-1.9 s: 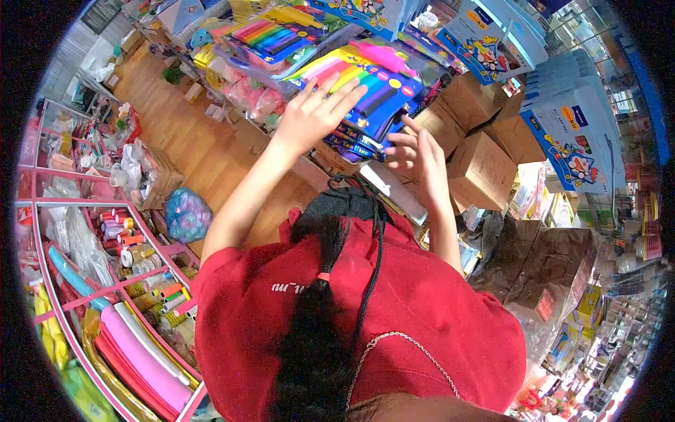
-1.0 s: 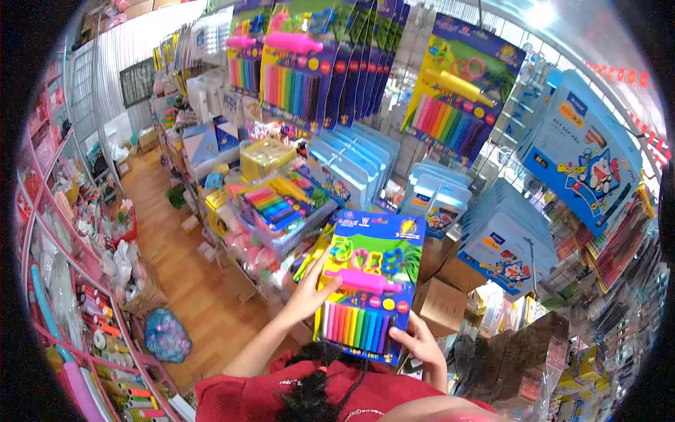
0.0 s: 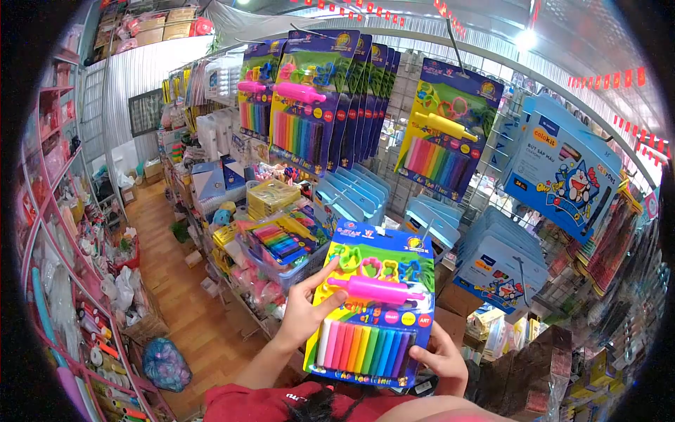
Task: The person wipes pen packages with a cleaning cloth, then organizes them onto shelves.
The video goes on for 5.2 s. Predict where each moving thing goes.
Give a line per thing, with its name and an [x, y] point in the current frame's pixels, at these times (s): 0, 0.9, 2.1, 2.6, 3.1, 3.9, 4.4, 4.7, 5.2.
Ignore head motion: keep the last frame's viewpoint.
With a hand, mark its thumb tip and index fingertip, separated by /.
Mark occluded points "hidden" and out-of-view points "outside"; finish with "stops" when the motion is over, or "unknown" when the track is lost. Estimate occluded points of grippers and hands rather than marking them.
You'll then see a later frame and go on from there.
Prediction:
modeling clay pack with pink roller: [374, 303] [386, 256] [428, 134] [444, 133] hidden hidden [441, 142] [441, 142] hidden
modeling clay pack with pink roller: [374, 261] [374, 261] [374, 261] [374, 261] [374, 261] [358, 278] [319, 318] [310, 304] [416, 157]
left hand: [348, 294]/[337, 261] [341, 273]/[316, 221] [406, 114]/[394, 83] [420, 122]/[414, 104] [336, 257]/[339, 255] [331, 277]/[332, 276] [261, 331]/[267, 328] [228, 335]/[232, 328] [325, 221]/[332, 226]
right hand: [410, 350]/[409, 317] [423, 326]/[426, 290] [464, 174]/[462, 162] [465, 166]/[470, 166] [455, 257]/[469, 237] [429, 305]/[430, 292] [367, 316]/[364, 341] [361, 320]/[356, 327] [513, 121]/[497, 142]

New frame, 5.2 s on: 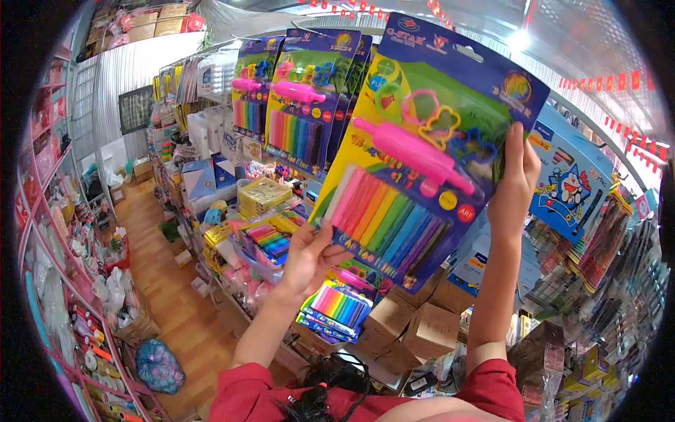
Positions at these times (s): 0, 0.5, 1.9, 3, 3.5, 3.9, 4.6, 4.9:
modeling clay pack with pink roller: [419, 160] [421, 134] [425, 191] [425, 191] [425, 191] hidden hidden hidden
modeling clay pack with pink roller: [343, 296] [343, 296] [343, 296] [326, 312] [331, 270] [421, 177] [425, 135] [429, 143]
left hand: [325, 222]/[332, 226] [341, 201]/[351, 210] [362, 231]/[367, 228] [312, 328]/[293, 310] [294, 319]/[266, 296] [364, 229]/[340, 195] [380, 173]/[364, 153] [392, 173]/[377, 156]
right hand: [513, 129]/[496, 147] [509, 79]/[488, 100] [460, 184]/[483, 161] [410, 309]/[405, 304] [393, 292]/[390, 270] [456, 210]/[517, 168] [460, 142]/[514, 107] [463, 146]/[506, 120]

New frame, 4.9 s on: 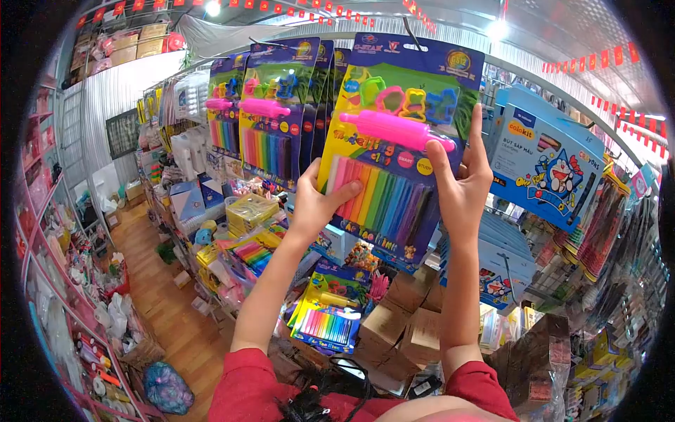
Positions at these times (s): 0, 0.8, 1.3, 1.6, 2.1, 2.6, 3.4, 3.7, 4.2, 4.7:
modeling clay pack with pink roller: [395, 146] [400, 178] [400, 178] [400, 178] [400, 178] [400, 178] [400, 178] hidden hidden hidden
modeling clay pack with yellow roller: [332, 308] [332, 308] [332, 310] [331, 310] [316, 333] [315, 331] [393, 197] [399, 157] [385, 142] [403, 137]
left hand: [360, 182]/[346, 165] [347, 203]/[331, 178] [324, 316]/[300, 299] [323, 319]/[297, 297] [299, 334]/[290, 323] [286, 357]/[282, 343] [369, 243]/[328, 163] [373, 194]/[323, 106] [364, 177]/[311, 95] [388, 159]/[357, 99]
right hand: [431, 145]/[479, 111] [431, 186]/[452, 163] [401, 312]/[403, 301] [409, 317]/[409, 307] [385, 319]/[383, 314] [346, 327]/[349, 344] [462, 193]/[444, 199] [475, 134]/[463, 146] [459, 110]/[444, 121] [454, 113]/[444, 130]

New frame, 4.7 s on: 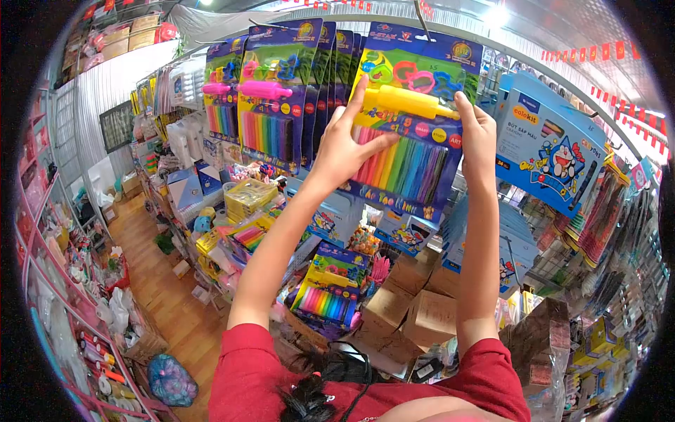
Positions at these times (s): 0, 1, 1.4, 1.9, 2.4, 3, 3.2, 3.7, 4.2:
modeling clay pack with yellow roller: [332, 285] [332, 285] [334, 288] [332, 288] [325, 296] [331, 299] [359, 244] [401, 127] [407, 124]
left hand: [394, 140]/[363, 79] [309, 251]/[311, 243] [323, 290]/[298, 281] [325, 295]/[300, 286] [317, 301]/[303, 288] [299, 337]/[261, 287] [325, 308]/[282, 256] [382, 182]/[318, 103] [389, 156]/[343, 93]
right hand: [460, 96]/[449, 112] [393, 301]/[392, 286] [370, 335]/[368, 324] [373, 338]/[373, 328] [371, 340]/[371, 332] [366, 310]/[382, 285] [407, 258]/[441, 223] [473, 99]/[503, 67] [458, 95]/[486, 75]

